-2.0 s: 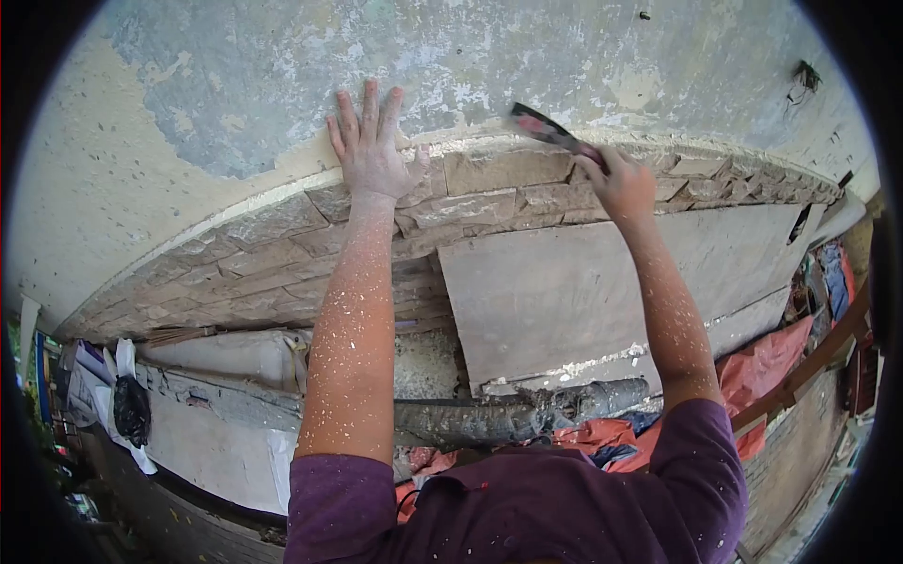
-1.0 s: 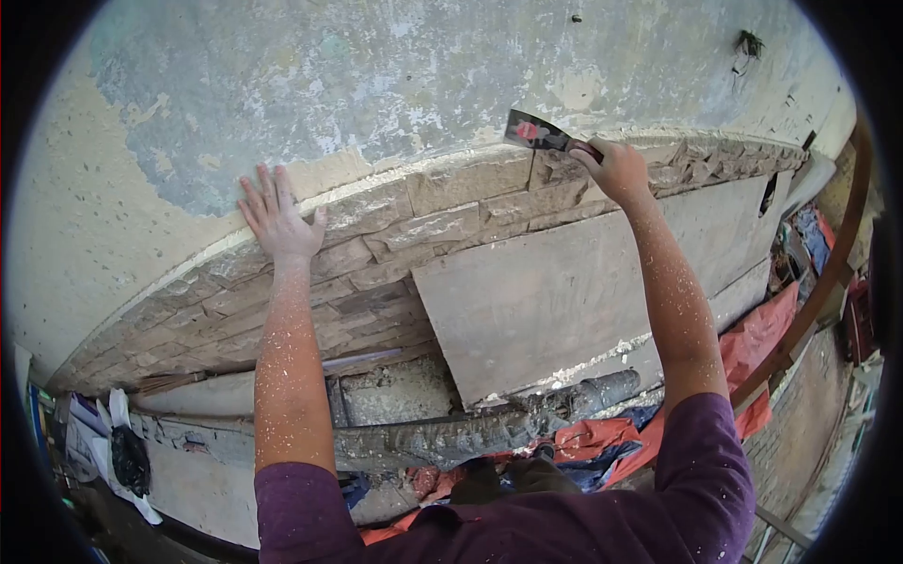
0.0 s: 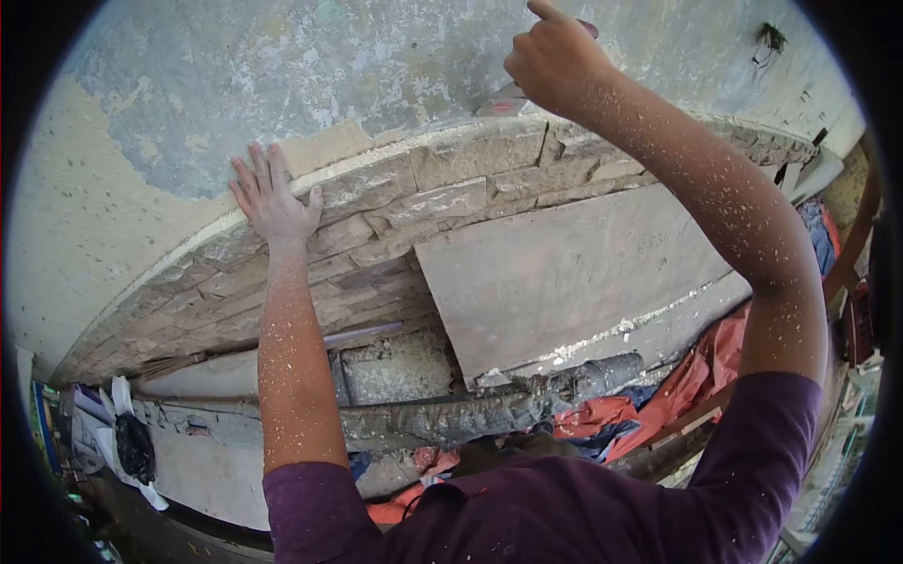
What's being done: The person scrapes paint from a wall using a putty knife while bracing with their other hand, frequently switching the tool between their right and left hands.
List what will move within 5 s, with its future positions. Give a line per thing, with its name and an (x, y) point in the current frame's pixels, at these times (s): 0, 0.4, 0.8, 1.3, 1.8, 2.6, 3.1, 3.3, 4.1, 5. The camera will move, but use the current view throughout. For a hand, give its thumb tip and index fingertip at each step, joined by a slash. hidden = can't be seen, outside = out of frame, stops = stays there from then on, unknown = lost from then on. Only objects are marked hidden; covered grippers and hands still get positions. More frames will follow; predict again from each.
putty knife with dark red handle: (508, 99) (487, 89) (483, 46) (474, 51) (416, 91) (316, 87) (303, 133) (292, 144) (304, 89) (311, 89)
right hand: (539, 73)/(556, 71) (514, 57)/(531, 62) (563, 51)/(548, 38) (484, 27)/(492, 7) (415, 93)/(422, 74) (305, 67)/(306, 34) (308, 121)/(305, 99) (288, 119)/(288, 98) (303, 75)/(311, 47) (285, 19)/(299, 10)

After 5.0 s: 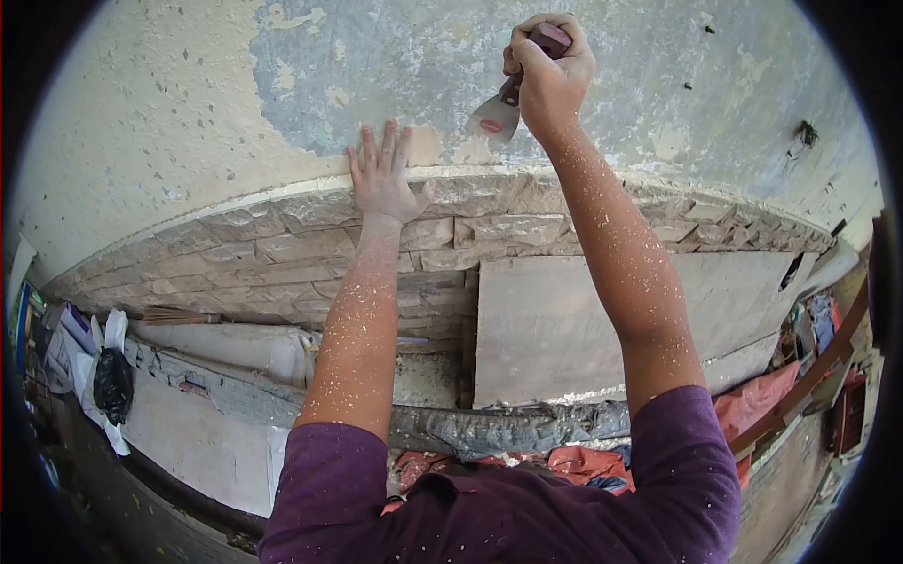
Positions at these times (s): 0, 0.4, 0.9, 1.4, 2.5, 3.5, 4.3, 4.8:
putty knife with dark red handle: (508, 96) (484, 107) (502, 72) hidden hidden hidden (352, 143) (331, 144)
right hand: (510, 34)/(521, 33) (481, 13)/(500, 38) (456, 50)/(475, 69) (498, 40)/(516, 68) (464, 78)/(484, 100) (401, 24)/(424, 51) (371, 52)/(397, 72) (375, 43)/(394, 64)

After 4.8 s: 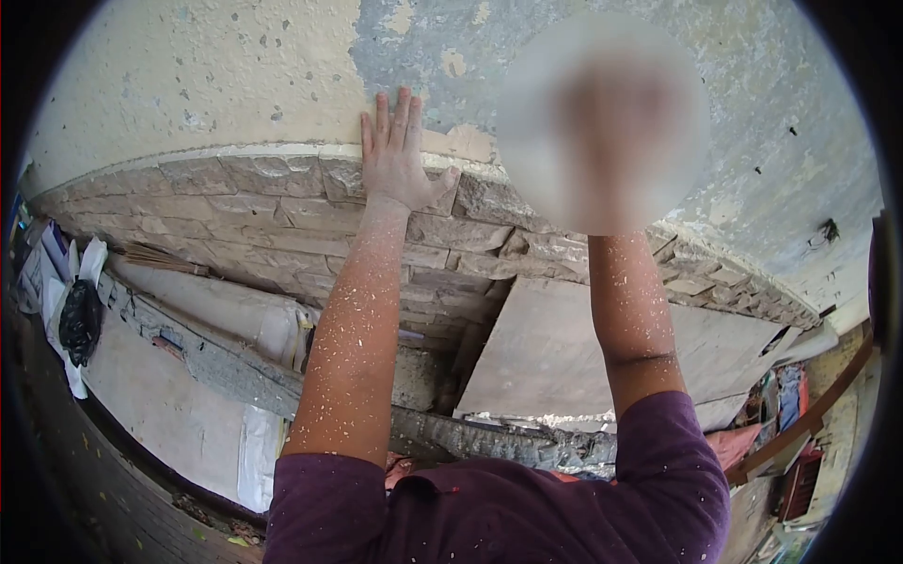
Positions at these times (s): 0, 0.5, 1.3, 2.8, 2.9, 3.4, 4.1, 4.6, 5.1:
putty knife with dark red handle: (477, 119) (452, 112) hidden hidden hidden (436, 83) (402, 25) (351, 27) (353, 38)
left hand: (455, 162)/(411, 91) (455, 166)/(412, 95) (456, 165)/(411, 92) (413, 161)/(333, 118) (413, 159)/(332, 113) (418, 162)/(336, 112) (448, 23)/(434, 39) (401, 4)/(395, 20) (408, 7)/(396, 43)
right hand: (592, 37)/(596, 68) (530, 50)/(547, 77) (491, 5)/(521, 27) (410, 47)/(444, 62) (383, 68)/(416, 73) (373, 65)/(416, 64) outside outside outside

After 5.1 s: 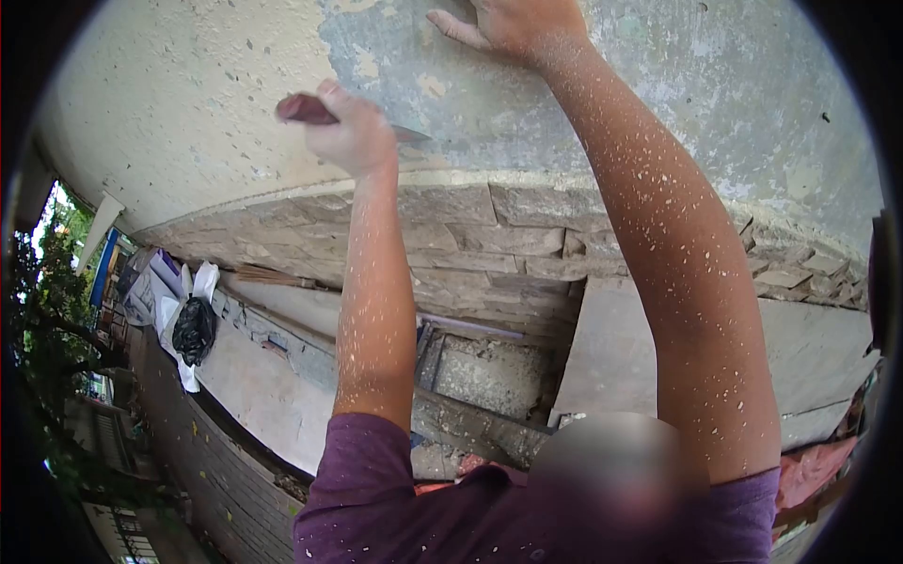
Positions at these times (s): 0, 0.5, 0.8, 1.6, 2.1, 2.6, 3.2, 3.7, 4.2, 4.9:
putty knife with dark red handle: (313, 111) (303, 131) (290, 144) (352, 137) (336, 137) (296, 144) (251, 128) (269, 159) (258, 149) (258, 167)
left hand: (341, 68)/(359, 95) (316, 110)/(341, 124) (303, 112)/(326, 129) (348, 122)/(371, 140) (335, 112)/(345, 117) (298, 124)/(312, 135) (264, 100)/(274, 112) (279, 140)/(287, 149) (282, 130)/(286, 139) (266, 148)/(274, 159)

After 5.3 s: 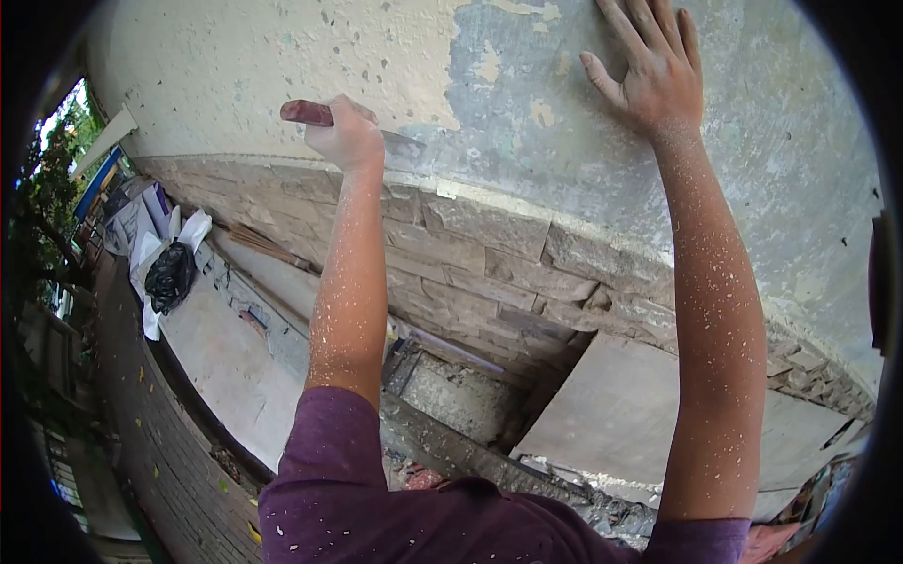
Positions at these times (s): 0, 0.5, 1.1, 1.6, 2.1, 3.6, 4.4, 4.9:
putty knife with dark red handle: (316, 114) (343, 117) (393, 113) (428, 132) (486, 168) outside outside (407, 31)
left hand: (347, 98)/(343, 101) (374, 99)/(380, 114) (415, 110)/(415, 122) (466, 120)/(460, 128) (526, 148)/(527, 161) outside unknown
right hand: (594, 56)/outside (595, 52)/outside (594, 59)/outside (586, 56)/outside (588, 57)/outside (587, 47)/outside (529, 39)/outside (534, 47)/outside

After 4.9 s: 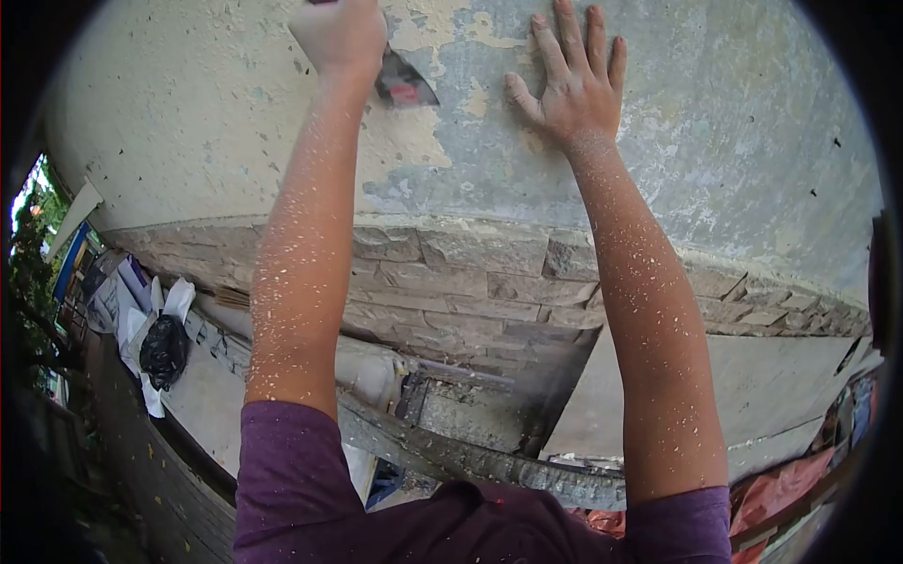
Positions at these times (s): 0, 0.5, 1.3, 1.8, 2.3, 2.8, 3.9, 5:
putty knife with dark red handle: (395, 76) (409, 139) (415, 115) (462, 18) (449, 62) (464, 151) (551, 220) (546, 189)
left hand: outside/(347, 20) (382, 25)/(373, 41) outside/(385, 29) outside outside (430, 51)/(431, 72) (418, 133)/(367, 90) (408, 138)/(364, 94)

